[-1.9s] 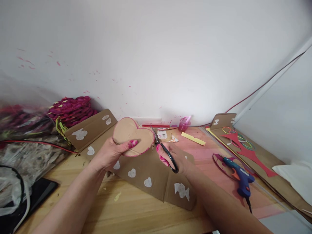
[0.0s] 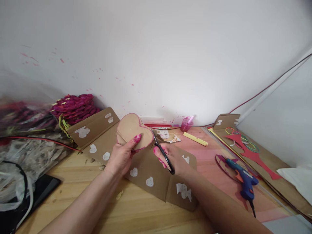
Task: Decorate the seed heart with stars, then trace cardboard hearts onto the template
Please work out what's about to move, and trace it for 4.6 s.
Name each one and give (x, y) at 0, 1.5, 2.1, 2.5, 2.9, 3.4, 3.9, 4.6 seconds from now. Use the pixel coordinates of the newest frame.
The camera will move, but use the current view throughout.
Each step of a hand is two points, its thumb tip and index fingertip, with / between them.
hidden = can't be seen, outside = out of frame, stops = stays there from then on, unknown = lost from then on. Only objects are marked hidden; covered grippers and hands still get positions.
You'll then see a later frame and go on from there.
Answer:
left hand: (143, 136)/(137, 131) (142, 136)/(136, 128) (140, 135)/(137, 128) (140, 135)/(136, 124) (141, 135)/(138, 126) (141, 137)/(137, 126) (140, 137)/(134, 122) (141, 139)/(137, 126)
right hand: (150, 151)/(164, 158) (152, 150)/(167, 161) (151, 154)/(166, 163) (150, 155)/(166, 164) (151, 153)/(163, 164) (151, 154)/(165, 165) stops

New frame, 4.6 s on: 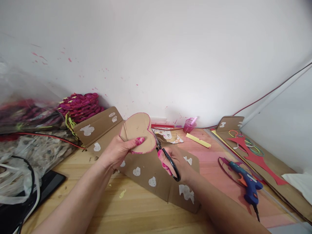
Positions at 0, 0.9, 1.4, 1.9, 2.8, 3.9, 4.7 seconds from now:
right hand: (154, 154)/(168, 167) (153, 159)/(167, 167) (153, 160)/(165, 166) (153, 158)/(164, 166) (152, 160)/(164, 166) (152, 161)/(164, 165) (149, 160)/(167, 165)

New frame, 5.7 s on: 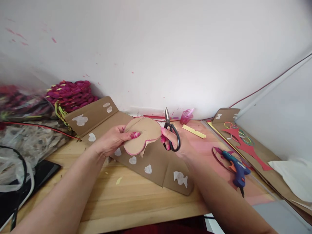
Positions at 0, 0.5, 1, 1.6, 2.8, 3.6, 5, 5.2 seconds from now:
cardboard heart: (142, 133) (147, 124) (137, 120) (129, 122) (136, 128) (136, 128) (134, 126) (134, 127)
black-handled scissors: (170, 130) (172, 130) (166, 133) (159, 152) (154, 155) stops
left hand: (141, 134)/(141, 134) (124, 115)/(126, 117) (135, 121)/(132, 117) (121, 114)/(119, 109) (131, 120)/(130, 114) (130, 119)/(129, 115) (128, 119)/(127, 113) (128, 119)/(127, 114)
right hand: (161, 128)/(163, 138) (161, 129)/(164, 135) (157, 131)/(161, 141) (149, 161)/(163, 160) (143, 162)/(159, 162) (144, 161)/(161, 160) stops

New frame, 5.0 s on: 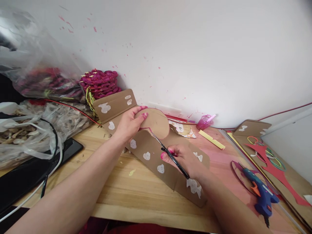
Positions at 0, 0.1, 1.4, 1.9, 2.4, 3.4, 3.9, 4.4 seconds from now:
cardboard heart: (153, 122) (153, 122) (154, 120) (155, 121) (155, 123) (154, 123) (155, 119) (146, 111)
black-handled scissors: (169, 154) (169, 154) (168, 153) (168, 153) (168, 153) (167, 154) (173, 144) (165, 145)
left hand: (150, 113)/(147, 108) (150, 113)/(147, 108) (148, 112)/(147, 106) (149, 113)/(148, 107) (151, 115)/(149, 108) (149, 116)/(147, 109) (147, 114)/(144, 112) (138, 111)/(134, 109)
right hand: (159, 158)/(176, 161) (159, 157)/(176, 161) (157, 156)/(173, 161) (157, 155)/(172, 162) (158, 154)/(171, 162) (156, 156)/(172, 162) (160, 146)/(167, 149) (156, 151)/(162, 148)

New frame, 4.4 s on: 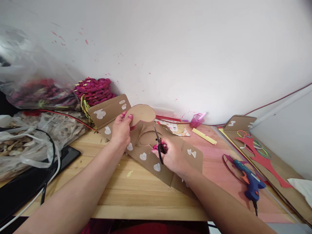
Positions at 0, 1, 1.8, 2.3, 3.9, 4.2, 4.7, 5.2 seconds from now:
cardboard heart: (140, 114) (145, 115) (162, 126) (162, 132) (156, 130) (160, 139) (159, 141) (159, 143)
black-handled scissors: (159, 144) (186, 128) (193, 127) (190, 128) (199, 136) (200, 138) (202, 141) (202, 141)
left hand: (133, 114)/(129, 113) (141, 119)/(134, 116) (158, 128)/(151, 123) (159, 128)/(156, 123) (157, 128)/(146, 125) (162, 138)/(151, 133) (160, 139)/(151, 135) (160, 143)/(151, 136)
right hand: (151, 151)/(157, 148) (180, 130)/(184, 131) (178, 129)/(181, 129) (176, 132)/(179, 131) (195, 136)/(199, 140) (189, 144)/(192, 146) (186, 150)/(188, 152) (194, 151)/(194, 153)

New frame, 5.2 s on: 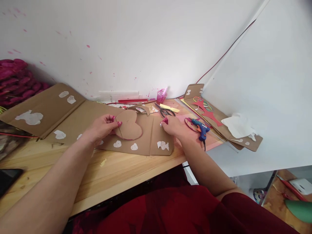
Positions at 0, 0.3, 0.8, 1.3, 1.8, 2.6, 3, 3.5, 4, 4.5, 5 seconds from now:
cardboard heart: (127, 125) (127, 125) (127, 125) (127, 125) (127, 125) (126, 124) (103, 104) (117, 110) (149, 135) stops
long cardboard sheet with white patches: (108, 137) (108, 137) (108, 137) (108, 137) (108, 137) (108, 137) (108, 137) (108, 137) (108, 137) (106, 127) (101, 133)
left hand: (127, 124)/(117, 122) (127, 124)/(118, 122) (128, 124)/(117, 122) (127, 124)/(117, 122) (124, 124)/(117, 122) (124, 122)/(116, 120) (98, 105)/(87, 108) (112, 109)/(102, 110) (120, 115)/(119, 115) (29, 109)/outside unknown
right hand: (162, 123)/(163, 124) (159, 123)/(162, 124) (164, 120)/(165, 123) (164, 140)/(165, 142) (161, 145)/(162, 145) (172, 129)/(173, 130) (161, 111)/(159, 110) (157, 115)/(155, 113) (167, 135)/(167, 130) (163, 143)/(163, 135) (168, 154)/(167, 145)

